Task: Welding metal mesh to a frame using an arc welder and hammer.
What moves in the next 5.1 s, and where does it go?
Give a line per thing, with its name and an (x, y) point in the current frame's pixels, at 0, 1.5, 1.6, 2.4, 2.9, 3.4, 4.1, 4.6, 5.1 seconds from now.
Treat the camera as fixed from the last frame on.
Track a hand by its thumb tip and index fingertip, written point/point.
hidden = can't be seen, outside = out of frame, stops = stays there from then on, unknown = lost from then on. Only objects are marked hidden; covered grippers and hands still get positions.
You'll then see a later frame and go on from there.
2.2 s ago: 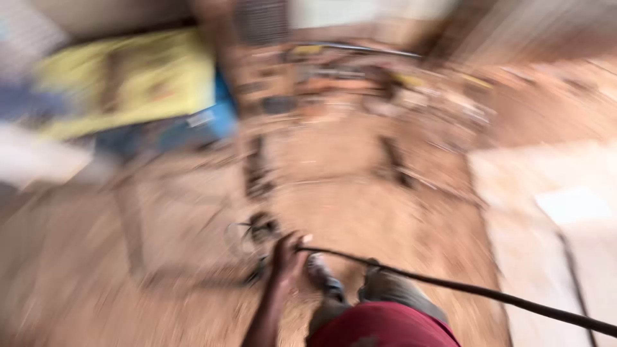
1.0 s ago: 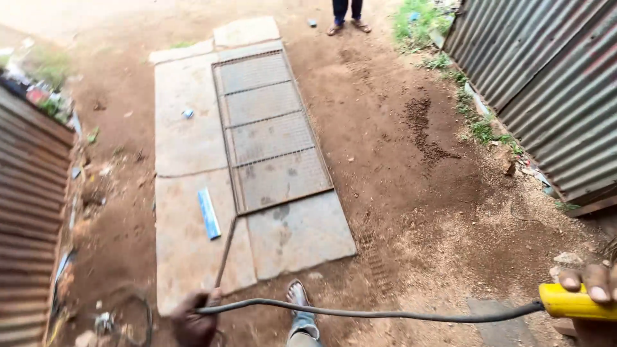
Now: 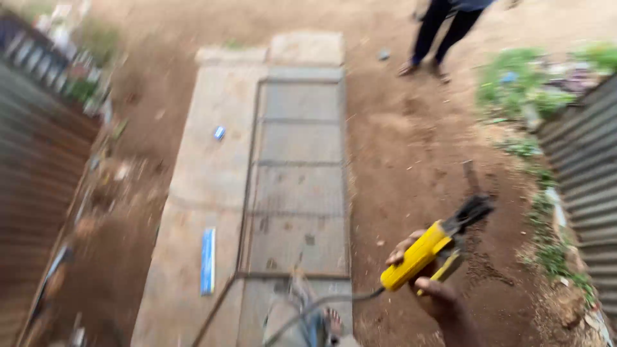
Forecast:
yellow electrode holder: (429, 247) (187, 133) (188, 140) (225, 242) (235, 249) (235, 249) (231, 240) hidden hidden
grey welding cable: (318, 304) (209, 222) (217, 222) (282, 266) (265, 244) (261, 248) stops
left hand: outside (240, 261)/(246, 272) (251, 257)/(258, 266) (288, 232)/(291, 234) (258, 251)/(261, 253) outside (261, 331)/(261, 334) unknown
right hand: (420, 281)/(411, 235) (188, 131)/(193, 138) (187, 143)/(192, 148) (235, 237)/(218, 241) (245, 243)/(229, 247) (246, 243)/(229, 248) (242, 237)/(224, 237) (229, 206)/(221, 199) (232, 223)/(221, 217)

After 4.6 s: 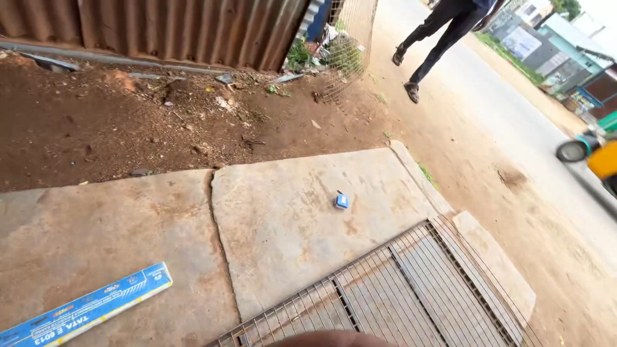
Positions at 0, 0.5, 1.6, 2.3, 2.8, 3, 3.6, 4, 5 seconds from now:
right hand: (255, 269)/(263, 247) (220, 298)/(225, 267) outside/(162, 342) outside/(164, 341) outside outside outside outside outside/(188, 331)

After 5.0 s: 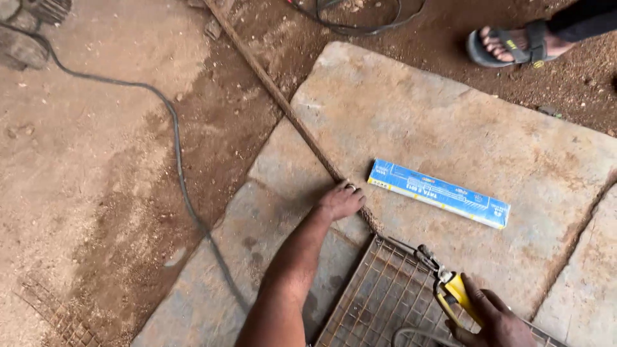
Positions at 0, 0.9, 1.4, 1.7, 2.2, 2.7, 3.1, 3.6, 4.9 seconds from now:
yellow electrode holder: (454, 291) (434, 282) (431, 280) (431, 281) (432, 284) (421, 267) (427, 270) (423, 273) (431, 277)
grey welding cable: (400, 334) (400, 334) (400, 334) outside outside outside outside (411, 332) outside
left hand: (353, 201)/(358, 198) (349, 200)/(357, 196) (338, 217)/(337, 217) outside outside outside outside outside outside
right hand: (449, 322)/(463, 271) (433, 315)/(444, 262) (435, 315)/(439, 269) (433, 313)/(444, 264) (431, 313)/(447, 270) (425, 302)/(430, 252) (428, 300)/(442, 250) (424, 298)/(434, 250) (429, 308)/(446, 261)

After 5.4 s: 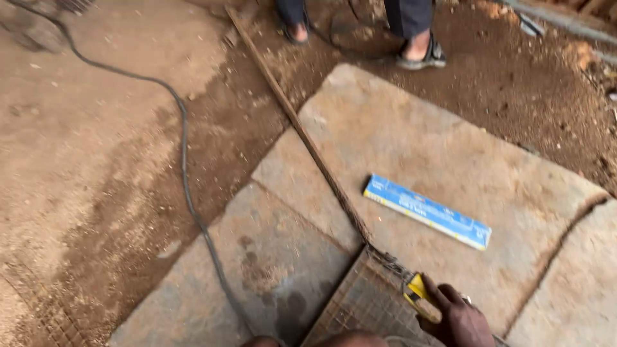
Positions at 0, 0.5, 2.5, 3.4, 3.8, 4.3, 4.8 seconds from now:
yellow electrode holder: (417, 291) (406, 287) (556, 331) (563, 325) (568, 334) (527, 323) (470, 326)
metal hammer: hidden hidden outside (337, 283) (366, 291) (378, 267) (380, 274)
right hand: (421, 318)/(424, 276) (399, 296)/(413, 251) outside (521, 312)/(554, 320) (538, 345)/outside (523, 345)/(537, 321) outside/(471, 310)

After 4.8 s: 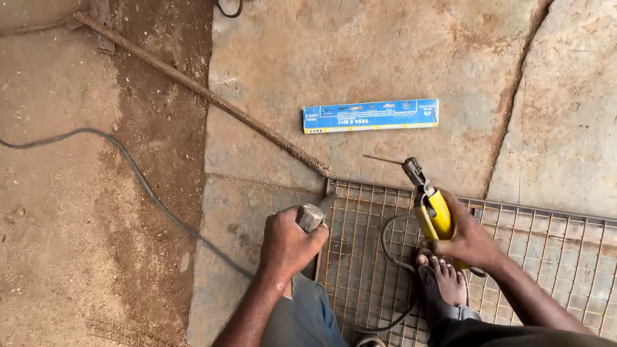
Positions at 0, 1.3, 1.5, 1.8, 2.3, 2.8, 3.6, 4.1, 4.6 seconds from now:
yellow electrode holder: (432, 207) (394, 206) (395, 206) (397, 211) (393, 212) (396, 214) stops
metal hammer: (314, 215) (320, 201) stops
left hand: (320, 225)/(313, 228) (326, 213)/(318, 213) (323, 212)/(316, 212) (323, 212)/(315, 212) (324, 212)/(318, 215) (325, 213)/(316, 214) (326, 215)/(318, 216) (328, 212)/(318, 208) (326, 210)/(318, 209)
right hand: (426, 245)/(438, 188) (403, 241)/(400, 187) (404, 240)/(405, 189) (405, 245)/(409, 194) (402, 243)/(404, 195) (403, 242)/(407, 196) (403, 247)/(406, 196) (398, 242)/(412, 201) (398, 243)/(411, 198)

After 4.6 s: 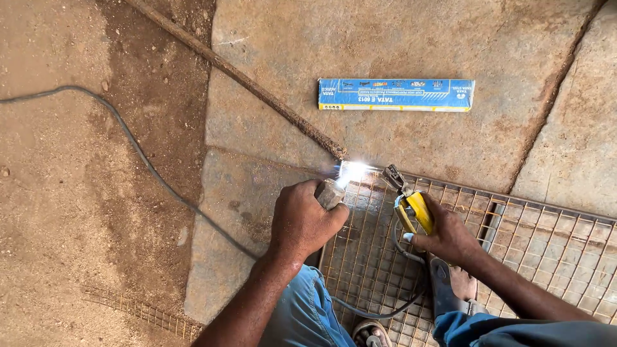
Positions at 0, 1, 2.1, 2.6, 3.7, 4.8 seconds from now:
yellow electrode holder: (413, 208) (397, 199) (400, 198) (401, 198) (478, 211) (402, 338)
grey welding cable: (396, 241) (396, 241) (396, 241) (396, 241) (396, 241) (332, 335)
metal hammer: (332, 192) (334, 192) (336, 192) (336, 192) (335, 195) outside
left hand: (340, 204)/(330, 201) (342, 204)/(332, 201) (345, 206)/(335, 202) (344, 206)/(335, 204) (344, 205)/(335, 205) outside
right hand: (407, 237)/(424, 190) (399, 229)/(408, 181) (396, 228)/(411, 181) (397, 227)/(412, 182) (467, 240)/(490, 190) outside/(398, 316)

